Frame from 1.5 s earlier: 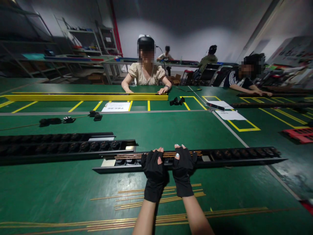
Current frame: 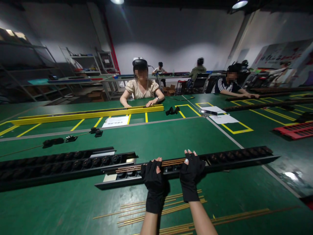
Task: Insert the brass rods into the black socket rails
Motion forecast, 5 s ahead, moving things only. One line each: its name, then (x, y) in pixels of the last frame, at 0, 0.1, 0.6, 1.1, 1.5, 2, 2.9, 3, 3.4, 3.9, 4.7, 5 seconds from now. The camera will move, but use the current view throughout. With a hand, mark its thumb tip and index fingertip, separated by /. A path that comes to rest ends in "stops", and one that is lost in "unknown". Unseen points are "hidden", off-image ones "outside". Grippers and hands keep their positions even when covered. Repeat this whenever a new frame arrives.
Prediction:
left hand: (156, 168)/(161, 159) (156, 168)/(161, 159) (156, 169)/(161, 159) (156, 168)/(161, 159) (156, 168)/(161, 160) (156, 168)/(162, 160) (156, 169)/(161, 160) (156, 168)/(161, 160) (156, 169)/(161, 159) (159, 168)/(161, 159) (143, 169)/(147, 159) (138, 170)/(141, 160)
right hand: (187, 161)/(185, 153) (188, 160)/(187, 153) (185, 161)/(183, 154) (181, 161)/(179, 154) (178, 162)/(175, 155) (178, 161)/(176, 153) (173, 164)/(170, 155) (172, 164)/(168, 156) (170, 166)/(167, 157) (167, 168)/(163, 159) stops

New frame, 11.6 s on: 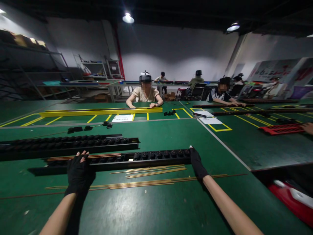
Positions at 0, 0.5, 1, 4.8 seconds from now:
left hand: (91, 166)/(90, 153) (79, 163)/(79, 153) (114, 183)/(113, 175) (125, 181)/(126, 172)
right hand: (189, 149)/(190, 145) (195, 154)/(191, 149) (202, 164)/(196, 162) (194, 165)/(189, 166)

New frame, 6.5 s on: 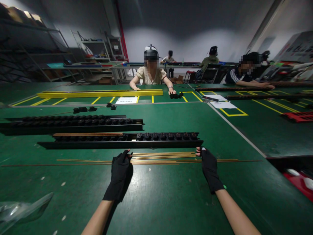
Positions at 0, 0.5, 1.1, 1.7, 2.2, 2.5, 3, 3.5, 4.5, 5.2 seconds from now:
left hand: (128, 157)/(130, 150) (129, 156)/(131, 149) (134, 157)/(135, 148) (134, 157)/(137, 148) (133, 156)/(131, 146) (133, 156)/(132, 147) (129, 155)/(129, 147) (126, 155)/(124, 148) (134, 157)/(132, 149) (130, 158)/(128, 148)
right hand: (202, 148)/(197, 149) (202, 148)/(196, 149) (201, 148)/(196, 148) (200, 147)/(195, 147) (204, 144)/(194, 143) (207, 144)/(196, 143) (210, 146)/(200, 143) (208, 146)/(199, 146) (202, 150)/(197, 150) (208, 151)/(202, 147)

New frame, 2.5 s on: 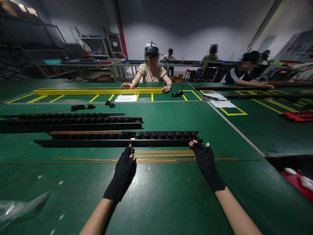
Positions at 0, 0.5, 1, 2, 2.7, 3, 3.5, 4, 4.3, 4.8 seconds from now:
brass rod: (164, 151) (164, 151) (164, 151) (165, 151) (165, 151) (168, 139) (170, 130) stops
left hand: (132, 155)/(131, 145) (128, 154)/(128, 146) (126, 154)/(123, 147) (133, 156)/(131, 148) (130, 157)/(127, 147) (129, 148)/(126, 135) (139, 137)/(135, 127) (138, 136)/(133, 126) (138, 136)/(135, 125) (140, 136)/(137, 127)
right hand: (207, 144)/(196, 142) (210, 145)/(200, 142) (209, 145)/(199, 145) (202, 149)/(197, 149) (208, 150)/(202, 146) (215, 145)/(211, 137) (209, 136)/(206, 130) (205, 135)/(202, 130) stops

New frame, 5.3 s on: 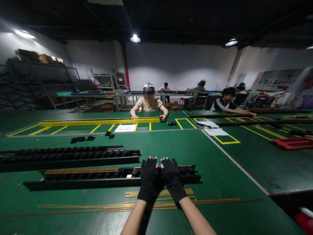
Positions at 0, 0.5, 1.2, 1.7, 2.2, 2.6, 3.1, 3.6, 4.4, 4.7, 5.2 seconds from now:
brass rod: (164, 166) (164, 164) (163, 159) stops
left hand: (159, 166)/(160, 162) (160, 165)/(158, 166) (158, 158)/(157, 158) (156, 159)/(159, 154) stops
right hand: (163, 165)/(162, 163) (161, 163)/(163, 168) (162, 157)/(162, 161) (163, 159)/(161, 154) (167, 164)/(164, 157) (169, 163)/(167, 156) (173, 160)/(172, 155) (178, 160)/(177, 155) (178, 159)/(177, 154) (175, 160)/(175, 153) (170, 161)/(168, 154)

